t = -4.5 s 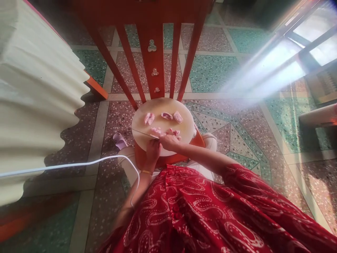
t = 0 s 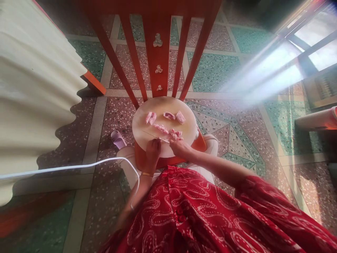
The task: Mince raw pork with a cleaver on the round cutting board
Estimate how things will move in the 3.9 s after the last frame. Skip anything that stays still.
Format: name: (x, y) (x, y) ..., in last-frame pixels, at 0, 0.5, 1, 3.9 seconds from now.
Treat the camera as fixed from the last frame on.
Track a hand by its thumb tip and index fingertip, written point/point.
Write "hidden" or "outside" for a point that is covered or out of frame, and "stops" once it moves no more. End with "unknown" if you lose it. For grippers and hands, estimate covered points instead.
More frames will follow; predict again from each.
right hand: (173, 147)/(170, 144) (173, 144)/(168, 137) (171, 147)/(169, 145) (174, 142)/(170, 133)

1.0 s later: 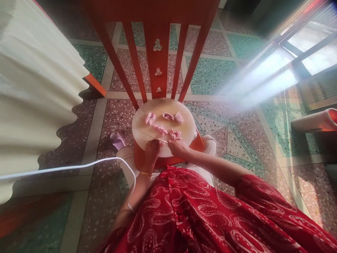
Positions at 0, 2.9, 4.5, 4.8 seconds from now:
steel cleaver with black handle: (159, 139) (160, 135) hidden (186, 136)
left hand: (158, 143)/(159, 142) (158, 140)/(158, 140) (159, 139)/(160, 137) (157, 131)/(160, 130)
right hand: (170, 146)/(168, 145) (173, 142)/(169, 133) unknown

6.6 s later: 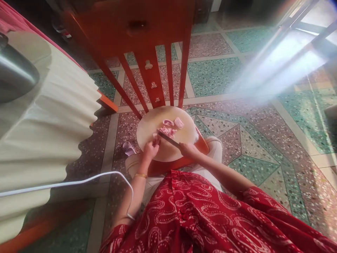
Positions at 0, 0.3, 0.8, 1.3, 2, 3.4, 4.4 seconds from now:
steel cleaver with black handle: (171, 141) (171, 141) (172, 142) (165, 142) (159, 151) (168, 145) (164, 142)
raw pork strip: (157, 140) (159, 142) (159, 143) (155, 146) (157, 152) (162, 145) (162, 145)
raw pork strip: (155, 136) (155, 138) hidden hidden hidden (147, 134) (147, 134)
left hand: (158, 143)/(157, 145) (162, 147)/(163, 143) (155, 142)/(155, 138) (153, 150)/(153, 148) (153, 157)/(158, 153) (163, 148)/(165, 145) (164, 147)/(165, 145)
right hand: (179, 148)/(177, 146) (179, 148)/(180, 149) (179, 148)/(181, 150) (173, 147)/(174, 149) (170, 153)/(169, 153) (182, 154)/(180, 153) (174, 146)/(171, 145)

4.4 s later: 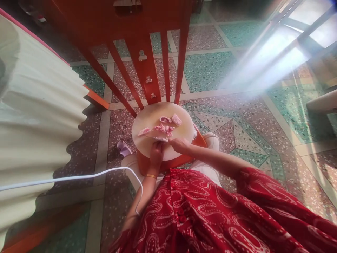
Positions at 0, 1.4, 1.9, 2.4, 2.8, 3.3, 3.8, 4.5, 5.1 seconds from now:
steel cleaver with black handle: (162, 140) (155, 140) (164, 141) (162, 143) (161, 144) (164, 142) (150, 141) (146, 141) (158, 143)
right hand: (173, 144)/(169, 143) (169, 145)/(165, 144) (180, 146)/(177, 146) unknown

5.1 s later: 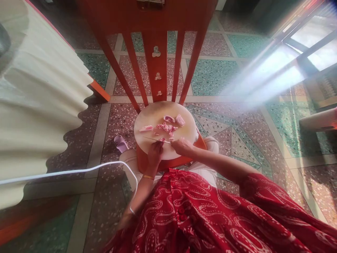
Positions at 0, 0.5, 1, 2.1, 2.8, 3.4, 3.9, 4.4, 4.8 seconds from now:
steel cleaver with black handle: (161, 141) (163, 138) (163, 142) (151, 139) (157, 142) (161, 144) (161, 144) (158, 144) (165, 139)
right hand: (175, 145)/(172, 143) (176, 144)/(173, 141) (176, 148)/(173, 145) (165, 146)/(164, 146) (169, 148)/(167, 147) (177, 150)/(172, 146) (171, 149)/(167, 146) (171, 150)/(168, 149) (178, 147)/(173, 145)

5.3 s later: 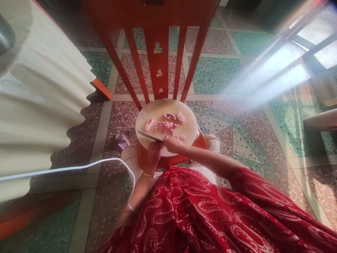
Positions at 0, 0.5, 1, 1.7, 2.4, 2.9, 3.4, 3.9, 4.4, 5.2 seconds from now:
steel cleaver with black handle: (153, 138) (174, 130) (187, 129) (174, 129) (171, 139) (161, 135) (160, 135) (168, 135) (153, 134) (151, 134)
raw pork strip: (150, 124) (150, 124) (150, 124) (153, 123) (161, 137) (161, 137) (162, 137) (160, 138) (160, 137) (157, 137)
left hand: (160, 146)/(162, 144) (162, 145)/(163, 142) (161, 124)/(163, 123) (152, 124)/(150, 121) (163, 141)/(165, 137) (163, 141)/(165, 137) (163, 140)/(164, 138) (163, 140)/(163, 137) (162, 140)/(164, 139) (164, 141)/(162, 136)
right hand: (167, 145)/(165, 144) (187, 138)/(186, 138) (193, 133)/(192, 134) (184, 135)/(184, 137) (182, 146)/(179, 146) (173, 141)/(169, 139) (172, 142)/(169, 140) (182, 143)/(179, 141) (167, 140)/(165, 138) (165, 140)/(163, 140)

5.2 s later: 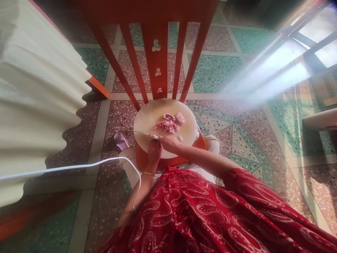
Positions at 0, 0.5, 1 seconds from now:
steel cleaver with black handle: (150, 136) (163, 140) (162, 139)
right hand: (164, 142)/(162, 142) (177, 147)/(174, 146) (174, 145)/(171, 144)

